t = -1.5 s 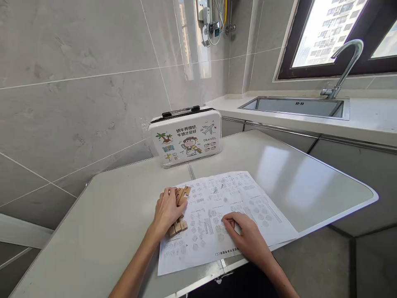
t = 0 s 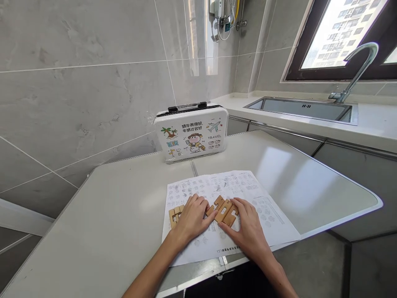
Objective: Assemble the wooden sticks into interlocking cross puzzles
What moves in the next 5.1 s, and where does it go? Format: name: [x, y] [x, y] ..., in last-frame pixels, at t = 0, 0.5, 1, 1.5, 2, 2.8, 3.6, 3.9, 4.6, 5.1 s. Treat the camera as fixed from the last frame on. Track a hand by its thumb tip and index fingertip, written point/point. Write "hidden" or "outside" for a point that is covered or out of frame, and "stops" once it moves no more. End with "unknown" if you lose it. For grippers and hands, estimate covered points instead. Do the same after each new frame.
dark flat wooden piece with center slot: [223, 210] [223, 211] [225, 210] [222, 202] [220, 200] [221, 201] [225, 202] [224, 197] [228, 198] [228, 200]
left hand: [217, 211]/[208, 216] [212, 204]/[206, 207] [227, 219]/[221, 213] [221, 206]/[220, 209] [219, 204]/[217, 209] [219, 204]/[218, 210] [221, 204]/[229, 201] [217, 200]/[224, 195] [218, 207]/[225, 202] [220, 210]/[222, 207]
right hand: [222, 220]/[230, 199] [225, 220]/[232, 200] [230, 217]/[237, 199] [232, 217]/[238, 198] [233, 225]/[235, 200] [231, 230]/[233, 207] [232, 227]/[234, 208] [230, 224]/[232, 210] [233, 220]/[233, 225] [234, 219]/[232, 229]

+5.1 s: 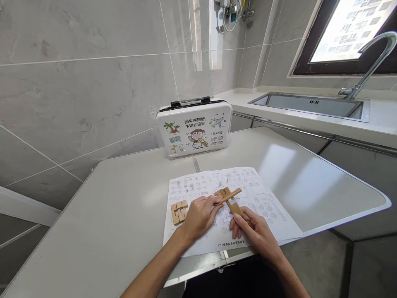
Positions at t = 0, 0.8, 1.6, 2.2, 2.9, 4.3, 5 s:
dark flat wooden piece with side notch: [233, 205] [233, 202] [233, 203] [235, 200] [231, 201] [216, 232] hidden
dark flat wooden piece with center slot: [230, 196] [236, 205] [238, 208] [241, 206] [237, 207] [219, 228] [219, 232]
dark flat wooden piece with side notch: [219, 195] [219, 195] [219, 195] [214, 199] [210, 181] [223, 227] [220, 233]
left hand: [221, 206]/[223, 202] [227, 213]/[229, 209] [231, 219]/[233, 217] [214, 204]/[209, 201] [205, 185]/[206, 187] [230, 207]/[227, 217] [235, 216]/[224, 221]
right hand: [235, 214]/[233, 224] [236, 213]/[235, 222] [240, 210]/[239, 224] [243, 208]/[241, 222] [239, 210]/[238, 223] [226, 231]/[230, 241] [226, 234]/[229, 243]

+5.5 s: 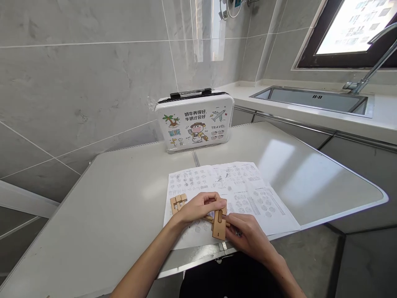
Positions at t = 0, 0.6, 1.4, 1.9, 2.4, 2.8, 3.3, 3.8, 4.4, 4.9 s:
dark flat wooden piece with side notch: hidden hidden [217, 202] [216, 203] [216, 204] [216, 204] [221, 202] [238, 179] [249, 163] [249, 163]
dark flat wooden piece with center slot: [218, 221] [219, 221] [226, 203] [226, 203] [226, 203] [226, 203] [224, 201] [240, 177] [250, 162] [250, 162]
dark flat wooden piece with side notch: [220, 223] [218, 223] [225, 206] [224, 206] [224, 207] [225, 207] [224, 207] [238, 182] [250, 165] [250, 166]
left hand: [229, 203]/[221, 213] [229, 206]/[219, 213] [233, 220]/[227, 190] [232, 220]/[228, 195] [233, 223]/[227, 199] [232, 223]/[227, 199] [230, 222]/[225, 197] [218, 204]/[212, 178] [192, 215]/[190, 189] [187, 215]/[183, 196]
right hand: [226, 225]/[232, 235] [224, 224]/[230, 234] [232, 208]/[227, 208] [233, 206]/[230, 207] [232, 206]/[232, 210] [234, 207]/[233, 210] [235, 206]/[235, 209] [250, 181]/[251, 184] [258, 165]/[258, 167] [256, 165]/[257, 166]

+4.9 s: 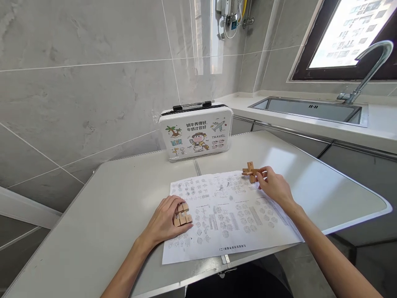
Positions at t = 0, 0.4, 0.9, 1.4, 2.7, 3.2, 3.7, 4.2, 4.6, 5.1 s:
light notched wooden stick: [176, 218] [179, 216] [224, 224] [218, 215] [227, 226] [216, 206] [217, 210] [219, 218] [220, 223] [222, 226]
light notched wooden stick: [182, 215] [185, 214] [231, 224] [230, 226] [230, 226] [229, 223] [230, 222] [224, 220] [222, 223] [222, 223]
light notched wooden stick: [187, 213] [190, 211] [238, 223] [241, 226] [228, 219] [216, 201] [217, 204] [218, 212] [218, 216] [221, 218]
left hand: [190, 225]/[186, 206] [192, 222]/[186, 205] [242, 244]/[235, 215] [228, 236]/[221, 205] [234, 252]/[232, 213] [225, 221]/[217, 195] [226, 225]/[219, 198] [228, 235]/[223, 207] [230, 243]/[224, 214] [231, 247]/[228, 216]
right hand: [258, 173]/[259, 175] [270, 184]/[271, 180] [250, 223]/[246, 224] [237, 236]/[240, 233] [237, 219]/[240, 217] [228, 231]/[235, 226] [234, 226]/[231, 222] [235, 225]/[226, 218] [234, 229]/[222, 219] [235, 230]/[225, 222]

